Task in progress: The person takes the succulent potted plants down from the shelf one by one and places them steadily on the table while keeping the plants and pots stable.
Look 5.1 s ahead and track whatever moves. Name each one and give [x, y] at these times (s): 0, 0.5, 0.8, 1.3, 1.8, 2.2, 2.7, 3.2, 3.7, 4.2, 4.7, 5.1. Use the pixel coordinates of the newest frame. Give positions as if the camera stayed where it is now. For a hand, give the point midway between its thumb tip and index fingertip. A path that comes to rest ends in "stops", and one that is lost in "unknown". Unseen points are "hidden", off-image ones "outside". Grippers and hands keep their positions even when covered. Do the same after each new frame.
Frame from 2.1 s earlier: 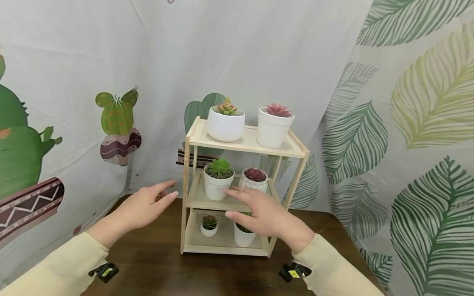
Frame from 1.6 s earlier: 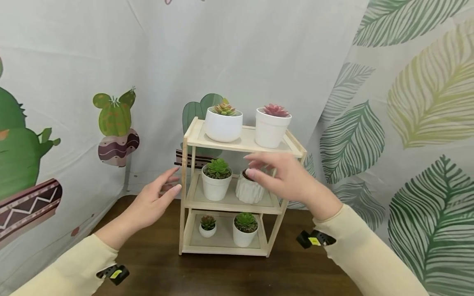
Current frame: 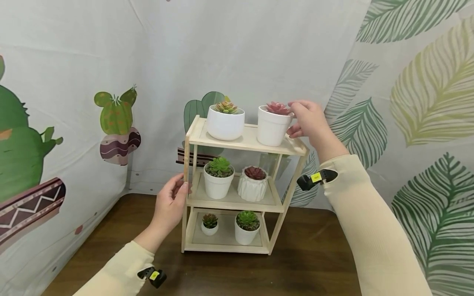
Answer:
pink succulent in tapered white pot: [274, 125] [274, 125] [274, 125] [274, 125] [275, 125] [276, 124] [277, 123] [280, 124] [288, 123] [299, 124] [318, 124] [330, 129]
right hand: [284, 107] [282, 112] [281, 112] [282, 112] [281, 112] [284, 113] [284, 112] [287, 112] [296, 111] [307, 110] [326, 109] [341, 114]

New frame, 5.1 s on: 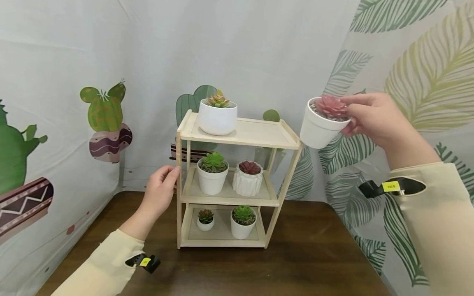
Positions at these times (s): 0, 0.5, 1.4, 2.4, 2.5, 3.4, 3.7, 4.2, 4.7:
pink succulent in tapered white pot: [324, 123] [340, 135] [341, 167] [318, 204] [314, 209] [302, 239] [301, 245] [300, 250] [299, 252]
right hand: [335, 106] [349, 121] [350, 153] [325, 190] [321, 194] [308, 228] [309, 235] [307, 241] [306, 243]

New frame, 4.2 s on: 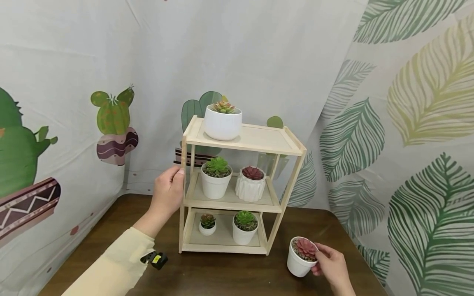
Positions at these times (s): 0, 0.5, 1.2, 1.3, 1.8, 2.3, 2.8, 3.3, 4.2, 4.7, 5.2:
left hand: [179, 172] [180, 172] [179, 172] [179, 172] [179, 171] [179, 170] [180, 171] [179, 167] [177, 129] [198, 104] [206, 91]
right hand: [309, 248] [308, 250] [309, 251] [309, 251] [310, 252] [315, 252] [315, 232] [303, 207] [290, 182] [286, 182] [286, 183]

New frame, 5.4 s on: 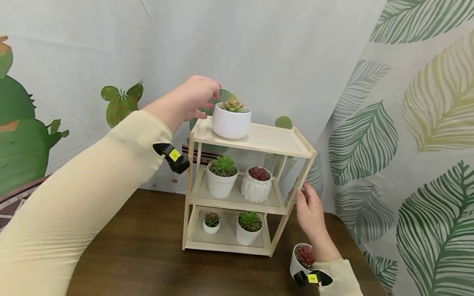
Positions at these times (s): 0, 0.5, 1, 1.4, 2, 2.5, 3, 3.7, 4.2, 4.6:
yellow-green succulent in wide round white pot: [232, 120] [232, 120] [232, 121] [231, 120] [231, 121] [231, 121] [231, 121] [228, 116] [216, 109] hidden
left hand: [216, 92] [217, 102] [217, 106] [217, 105] [217, 108] [217, 107] [216, 108] [212, 102] [201, 96] unknown

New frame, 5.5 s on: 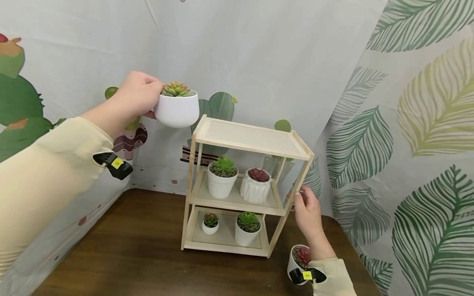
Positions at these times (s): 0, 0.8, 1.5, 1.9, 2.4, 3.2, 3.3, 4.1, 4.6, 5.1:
yellow-green succulent in wide round white pot: [177, 107] [166, 126] [161, 146] [158, 161] [154, 180] [148, 202] [148, 204] [142, 217] [139, 222] [138, 223]
left hand: [160, 93] [149, 108] [145, 130] [143, 145] [139, 163] [133, 186] [133, 188] [126, 203] [124, 208] [122, 210]

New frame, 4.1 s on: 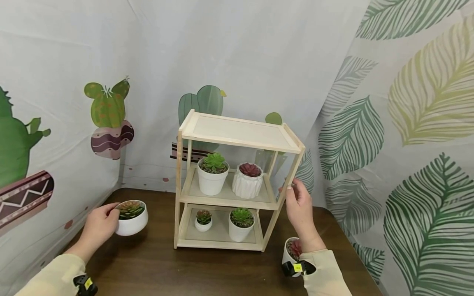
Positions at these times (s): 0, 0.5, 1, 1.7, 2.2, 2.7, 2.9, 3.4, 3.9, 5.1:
yellow-green succulent in wide round white pot: [130, 218] [128, 223] [127, 225] [125, 228] stops
left hand: [114, 205] [111, 210] [109, 212] [107, 215] unknown
right hand: [281, 182] [281, 182] [281, 182] [281, 182] [281, 182] [281, 182] [281, 182] [281, 182] [279, 182] [262, 164]

